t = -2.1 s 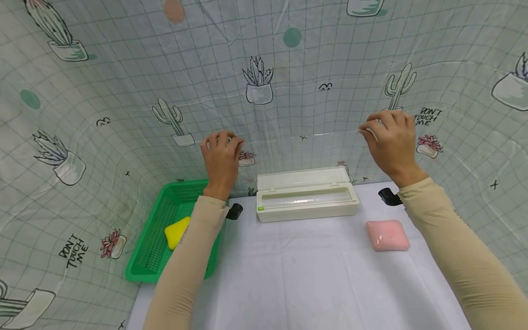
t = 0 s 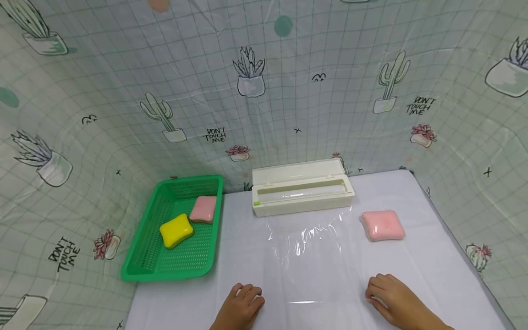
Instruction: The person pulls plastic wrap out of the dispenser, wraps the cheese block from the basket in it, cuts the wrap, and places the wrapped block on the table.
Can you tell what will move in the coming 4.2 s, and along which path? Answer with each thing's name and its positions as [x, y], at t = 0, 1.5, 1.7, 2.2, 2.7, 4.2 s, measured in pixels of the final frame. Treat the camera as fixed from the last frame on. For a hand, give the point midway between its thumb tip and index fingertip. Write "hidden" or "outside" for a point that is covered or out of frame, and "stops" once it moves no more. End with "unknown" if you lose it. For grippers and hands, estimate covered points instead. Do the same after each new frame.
left hand: [265, 298] [261, 296] [248, 266] [216, 217] [210, 205] [212, 207]
right hand: [364, 296] [369, 313] stops

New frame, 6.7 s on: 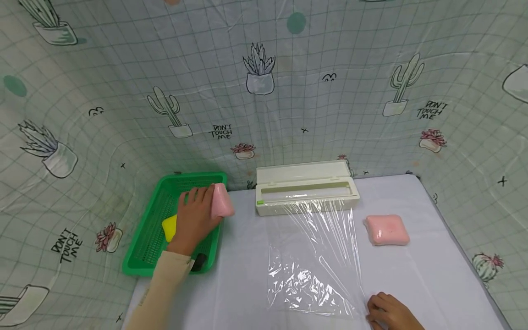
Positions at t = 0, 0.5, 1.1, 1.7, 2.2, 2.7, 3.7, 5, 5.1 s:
clear plastic wrap sheet: [314, 258] [314, 259] [315, 258] [315, 253] [315, 254] [314, 255] [313, 249] [312, 245] [312, 244]
pink cheese block: [221, 201] [250, 214] [285, 246] [314, 270] [319, 273] [315, 272] [313, 268] stops
left hand: [221, 200] [249, 212] [285, 242] [313, 267] [321, 270] [307, 274] [275, 286] [308, 289] [309, 289]
right hand: [366, 315] [369, 317] [370, 317] [370, 318] [370, 319] [367, 316] [369, 290] [327, 285] [327, 286]

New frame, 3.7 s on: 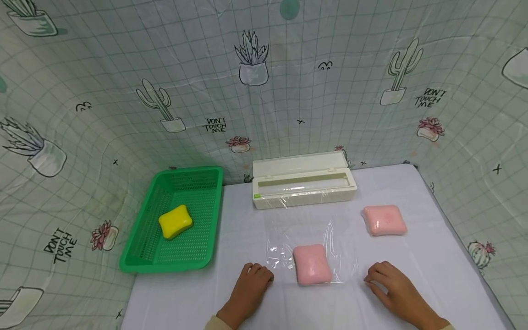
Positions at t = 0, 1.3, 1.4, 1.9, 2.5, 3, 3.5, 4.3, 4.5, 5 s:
clear plastic wrap sheet: [311, 242] [309, 236] [309, 236] [309, 235] [306, 231] [306, 225] [306, 220] [304, 219] stops
pink cheese block: [312, 264] [312, 264] [312, 264] [309, 258] [309, 254] [308, 246] [307, 234] [304, 225] [304, 223] [304, 220]
left hand: [273, 279] [307, 280] [307, 280] [307, 275] [303, 263] [302, 248] [301, 227] [300, 225] [299, 226] [297, 222]
right hand: [366, 281] [325, 277] [325, 278] [322, 270] [322, 262] [319, 248] [317, 226] [313, 212] [311, 214] [315, 215]

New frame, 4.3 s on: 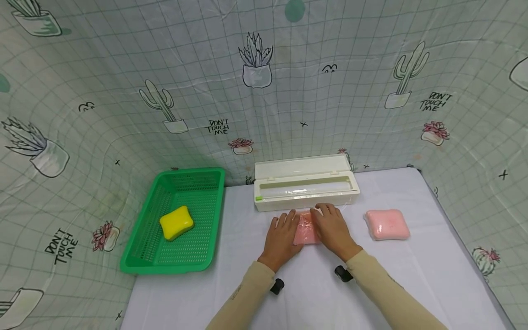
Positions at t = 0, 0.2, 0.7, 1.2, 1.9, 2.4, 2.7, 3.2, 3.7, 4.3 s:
pink cheese block: [306, 228] [305, 226] [306, 223] [306, 222] [304, 221] stops
left hand: [302, 228] [301, 229] [299, 224] [299, 223] [298, 221] [299, 221] [292, 215] [263, 197] stops
right hand: [315, 215] [313, 217] [317, 219] [319, 216] [306, 222] [306, 220] [307, 222] [304, 221] [295, 218] [281, 206]

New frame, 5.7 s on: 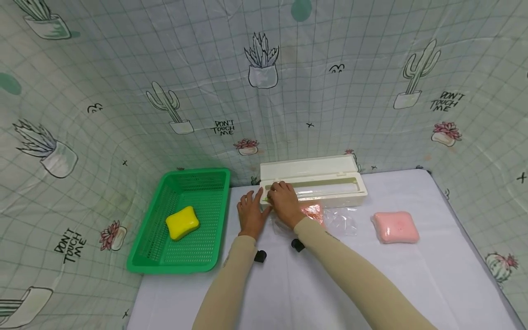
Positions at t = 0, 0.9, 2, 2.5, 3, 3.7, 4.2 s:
small green cutter slider: hidden hidden [309, 196] [312, 195] [314, 195] [340, 194] [344, 193]
right hand: [270, 198] [276, 198] [311, 195] [313, 195] [315, 194] [339, 193] [345, 192]

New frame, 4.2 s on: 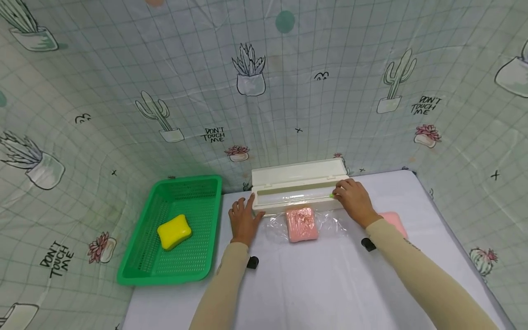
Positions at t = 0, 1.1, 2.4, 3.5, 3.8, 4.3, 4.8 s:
small green cutter slider: [334, 195] [352, 194] hidden [350, 193] stops
left hand: [261, 202] [261, 201] [277, 220] [265, 226] [270, 221] [296, 228] [294, 229]
right hand: [335, 195] [354, 193] [335, 199] [341, 213] [331, 211] [306, 222] [308, 226]

